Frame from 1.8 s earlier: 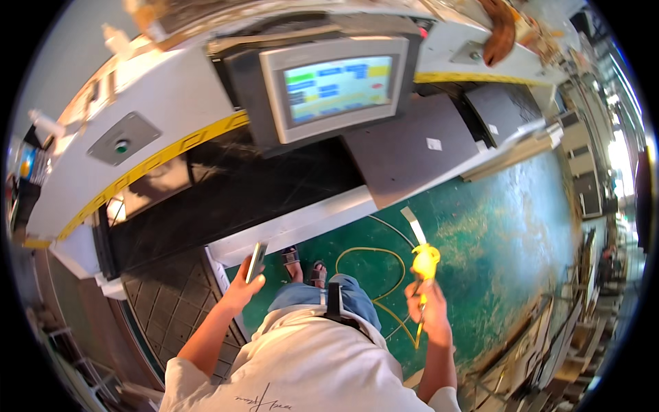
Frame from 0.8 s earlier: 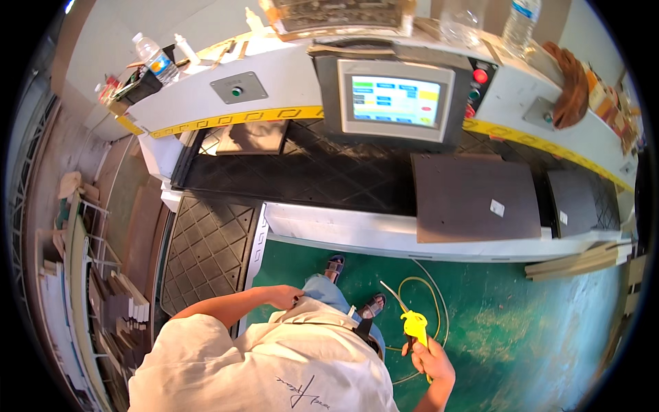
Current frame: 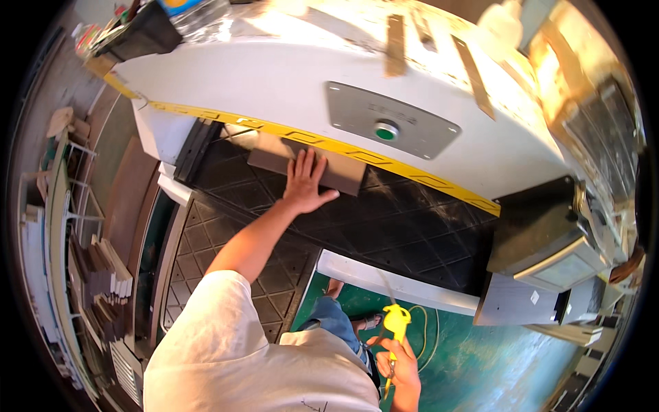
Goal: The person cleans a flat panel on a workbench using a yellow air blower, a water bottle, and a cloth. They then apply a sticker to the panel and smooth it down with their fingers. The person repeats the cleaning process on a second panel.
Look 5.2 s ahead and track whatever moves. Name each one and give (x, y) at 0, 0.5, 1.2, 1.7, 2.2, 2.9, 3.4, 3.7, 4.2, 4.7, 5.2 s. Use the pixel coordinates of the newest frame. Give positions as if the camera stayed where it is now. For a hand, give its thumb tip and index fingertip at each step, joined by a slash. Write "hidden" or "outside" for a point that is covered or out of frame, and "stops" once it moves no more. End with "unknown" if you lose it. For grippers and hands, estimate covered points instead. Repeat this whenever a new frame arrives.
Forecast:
yellow air blow gun: (396, 321) (389, 263) (353, 288) (407, 354) (405, 379) (436, 385) outside (468, 411) (497, 379) (472, 394) (514, 366)
brown panel with drilled holes: (307, 165) (317, 244) (319, 248) (309, 259) (392, 322) (485, 353) (466, 387) (500, 370) (522, 345) (542, 294) (527, 282)
left hand: (334, 192)/(322, 156) (330, 299)/(339, 272) (329, 286)/(339, 257) (315, 244)/(313, 219) (327, 259)/(319, 221) (475, 347)/(471, 320) (453, 353)/(443, 351) (476, 348)/(470, 346) (495, 359)/(493, 352) (504, 302)/(498, 292) (477, 295)/(473, 273)
right hand: (395, 337)/(388, 325) (383, 280)/(390, 270) (353, 309)/(365, 293) (401, 372)/(396, 356) (391, 384)/(391, 372) (423, 373)/(429, 370) outside (466, 399)/(461, 399) (493, 371)/(491, 370) (472, 385)/(466, 385) (507, 376)/(499, 371)

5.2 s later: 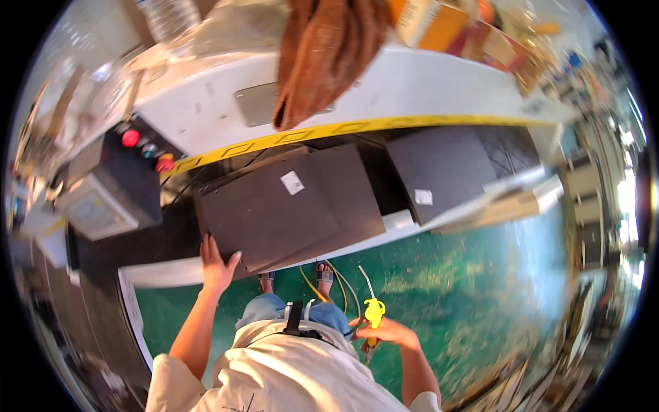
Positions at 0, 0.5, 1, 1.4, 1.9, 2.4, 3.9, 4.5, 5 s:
yellow air blow gun: (374, 313) (347, 290) (226, 387) (189, 409) (126, 385) (91, 364) (96, 373) (108, 390) (137, 411)
brown panel with white label and smudge: hidden hidden (85, 382) (85, 382) (85, 382) (85, 382) (89, 382) (96, 384) (104, 382)
stack of brown panels: hidden hidden (88, 379) (88, 379) (88, 379) (88, 379) (93, 381) (98, 382) (102, 372)
left hand: (236, 253)/(211, 236) (240, 259)/(226, 251) (199, 405)/(212, 405) outside outside (142, 405)/(144, 402) (102, 397)/(109, 396) (100, 388)/(105, 386) (93, 371)/(99, 369)
right hand: (360, 332)/(353, 325) (357, 292)/(338, 301) (226, 387)/(235, 387) (192, 411)/(197, 408) (144, 405)/(144, 402) (94, 370)/(97, 371) (98, 379)/(102, 378) (109, 394)/(113, 392) (131, 411)/(136, 407)

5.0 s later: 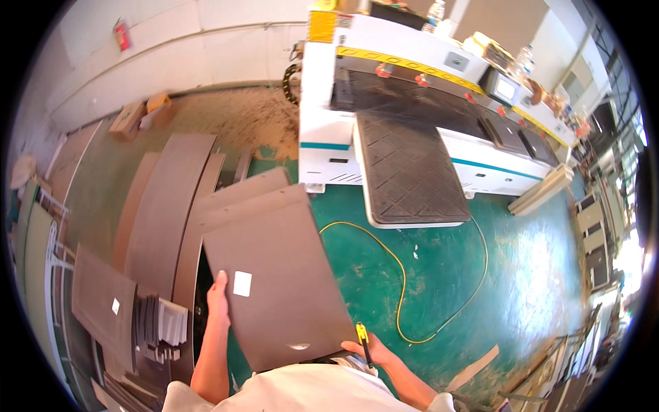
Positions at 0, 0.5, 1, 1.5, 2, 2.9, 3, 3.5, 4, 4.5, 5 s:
yellow air blow gun: (362, 335) (416, 312) (446, 242) (451, 198) (469, 168) (487, 169) (488, 167) (487, 149) (483, 155) (436, 166) (436, 135)
brown panel with white label and smudge: (278, 283) (365, 249) (386, 201) (408, 187) (436, 158) (424, 125) stops
stack of brown panels: (270, 268) (355, 239) (373, 199) (384, 188) (357, 158) stops
left hand: (222, 271)/(233, 275) (325, 218)/(317, 232) (345, 184)/(337, 201) (382, 194)/(362, 187) (418, 168)/(404, 161) (436, 142)/(437, 151) (435, 142)/(436, 151) (399, 116)/(392, 109) (424, 137)/(417, 128) (411, 128)/(401, 119) (425, 120)/(417, 112)
right hand: (343, 342)/(344, 336) (400, 311)/(399, 316) (441, 237)/(436, 245) (456, 194)/(447, 199) (470, 169)/(460, 170) (492, 171)/(488, 169) (494, 169)/(489, 169) (491, 150)/(486, 153) (488, 153)/(484, 157) (445, 158)/(434, 158) (472, 60)/(473, 54)

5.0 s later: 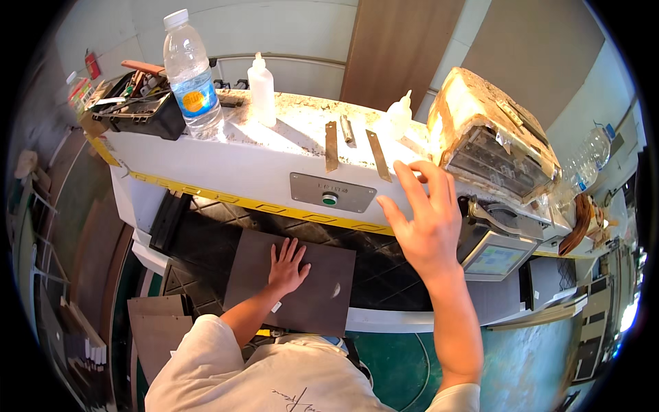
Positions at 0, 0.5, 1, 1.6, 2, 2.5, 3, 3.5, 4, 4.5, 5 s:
thin metal scraper blade: (378, 154) (357, 275) (334, 282) (334, 282) (334, 286) (333, 291) (337, 285) (336, 286) (335, 285) (334, 290) (330, 294)
left hand: (308, 265)/(303, 245) (303, 268)/(298, 249) (321, 273)/(322, 267) (328, 281)/(328, 278) (327, 285)/(327, 282) (326, 290)/(325, 288) (330, 286)/(328, 283) (330, 286)/(327, 284) (329, 284)/(327, 283) (327, 291)/(324, 288) (324, 295)/(321, 292)
right hand: (391, 198)/(398, 177) (369, 276)/(371, 272) (344, 286)/(344, 283) (344, 283)/(343, 282) (343, 288)/(342, 285) (341, 294)/(340, 292) (345, 285)/(345, 283) (343, 287)/(344, 287) (343, 284)/(343, 283) (343, 292)/(343, 290) (341, 298)/(340, 296)

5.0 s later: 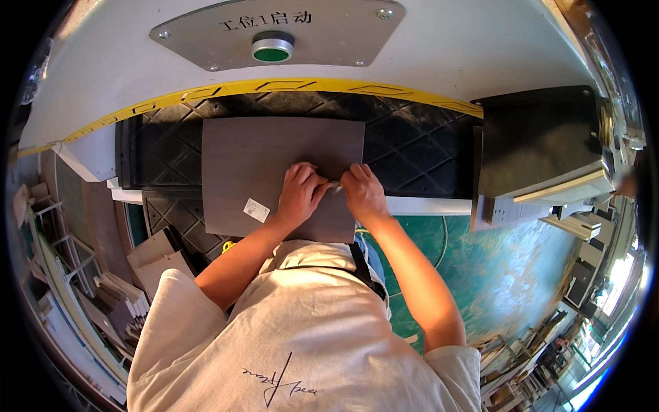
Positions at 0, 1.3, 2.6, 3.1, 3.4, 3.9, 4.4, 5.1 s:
thin metal scraper blade: (335, 183) (418, 250) outside stops
large clear bottle with blue cap: hidden hidden hidden hidden hidden (425, 260) (428, 283) (407, 191)
left hand: (326, 184)/(323, 180) (395, 257)/(381, 251) (218, 171)/(205, 158) (245, 172)/(217, 150) (242, 172)/(212, 151) (421, 287)/(419, 222) (410, 303)/(426, 251) (253, 147)/(243, 134)
right hand: (349, 186)/(347, 184) (418, 258)/(418, 256) unknown

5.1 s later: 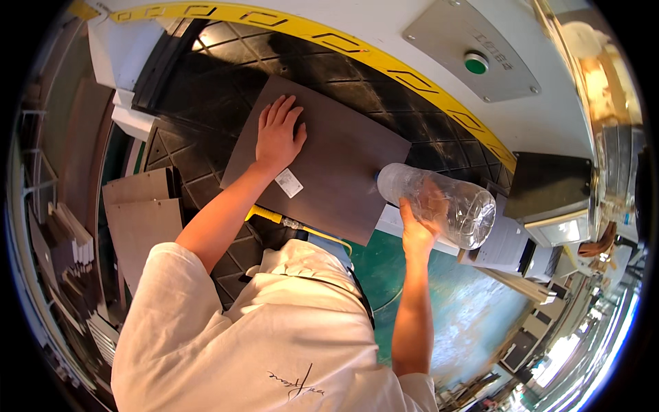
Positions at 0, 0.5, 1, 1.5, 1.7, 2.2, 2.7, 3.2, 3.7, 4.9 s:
large clear bottle with blue cap: (437, 204) (424, 213) (438, 189) (439, 193) (429, 206) (428, 249) (450, 285) (531, 332) (640, 202) hidden
brown cloth: (599, 243) (599, 243) (599, 243) (599, 243) (599, 243) (599, 243) (599, 243) (599, 243) (599, 243) (581, 343)
left hand: (300, 123)/(297, 106) (300, 124)/(298, 108) (297, 123)/(295, 108) (297, 122)/(296, 106) (297, 123)/(295, 107) (322, 167)/(323, 154) (436, 308)/(456, 263) (471, 327)/(507, 295) (352, 205)/(352, 199) (377, 195)/(377, 191)
right hand: (397, 203)/(428, 184) (398, 207)/(416, 188) (395, 196)/(421, 175) (403, 194)/(429, 179) (397, 203)/(422, 188) (434, 257)/(421, 237) (423, 292)/(409, 271) (479, 308)/(515, 294) (616, 175)/(623, 197) unknown

